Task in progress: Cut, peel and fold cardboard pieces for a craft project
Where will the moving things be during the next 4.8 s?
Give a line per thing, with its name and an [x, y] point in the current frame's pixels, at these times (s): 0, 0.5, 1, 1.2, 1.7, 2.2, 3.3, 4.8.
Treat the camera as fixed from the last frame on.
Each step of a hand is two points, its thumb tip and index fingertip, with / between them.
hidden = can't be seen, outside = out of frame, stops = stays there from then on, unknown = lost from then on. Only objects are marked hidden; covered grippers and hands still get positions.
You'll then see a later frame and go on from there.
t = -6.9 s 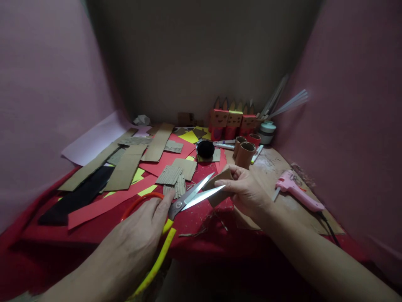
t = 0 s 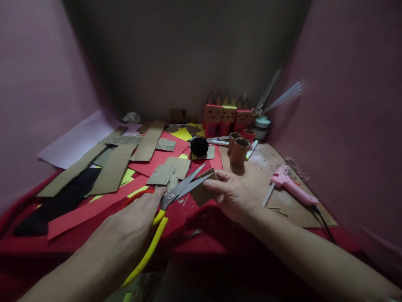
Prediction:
yellow and red handled scissors: [165, 202] [169, 202] [170, 201] [170, 201] [169, 202] [164, 181] [190, 145] [188, 149]
small brown cardboard square: [203, 189] [203, 190] [203, 192] [204, 193] [203, 193] [200, 197] [216, 170] [210, 166]
left hand: [162, 217]/[171, 196] [158, 215]/[168, 203] [155, 215]/[167, 200] [153, 218]/[165, 201] [155, 216]/[166, 204] [175, 201]/[176, 184] [210, 160]/[200, 153] [205, 165]/[197, 153]
right hand: [204, 182]/[203, 177] [204, 185]/[203, 179] [204, 186]/[203, 180] [203, 186]/[203, 180] [202, 187]/[201, 181] [197, 195]/[197, 193] [211, 169]/[206, 166] [212, 166]/[205, 171]

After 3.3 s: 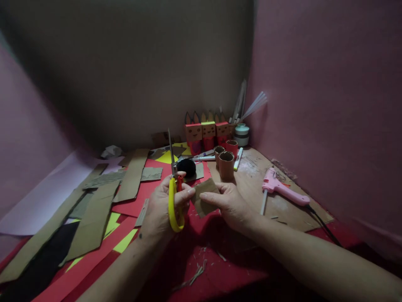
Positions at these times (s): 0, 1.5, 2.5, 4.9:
yellow and red handled scissors: [174, 176] [173, 180] [172, 182] [174, 199]
small brown cardboard square: [205, 197] [199, 192] [203, 200] [203, 222]
left hand: [197, 189]/[187, 181] [193, 194]/[184, 180] [188, 190]/[180, 179] [180, 211]/[179, 200]
right hand: [199, 198]/[195, 194] [201, 193]/[196, 198] [200, 204]/[201, 205] [199, 223]/[200, 221]

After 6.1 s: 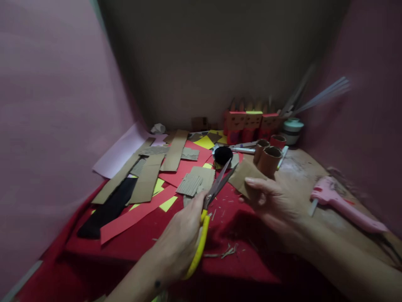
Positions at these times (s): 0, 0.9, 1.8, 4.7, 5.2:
small brown cardboard square: [247, 180] [247, 188] [244, 191] [240, 197] [239, 197]
right hand: [244, 181]/[246, 175] [245, 188]/[240, 173] [242, 191]/[237, 181] [237, 198]/[230, 187] [237, 197]/[230, 188]

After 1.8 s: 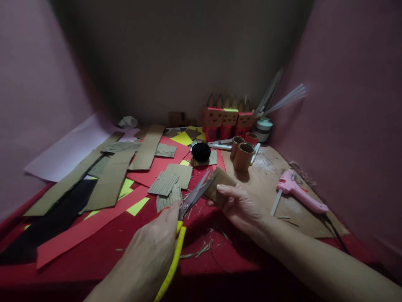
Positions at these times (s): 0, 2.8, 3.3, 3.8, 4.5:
yellow and red handled scissors: [183, 211] hidden [187, 212] [169, 190] [180, 184]
small brown cardboard square: [219, 187] [215, 193] [214, 194] [212, 193] [212, 196]
right hand: [217, 187]/[213, 177] [212, 194]/[206, 183] [212, 194]/[206, 185] [211, 195]/[208, 186] [209, 199]/[203, 189]

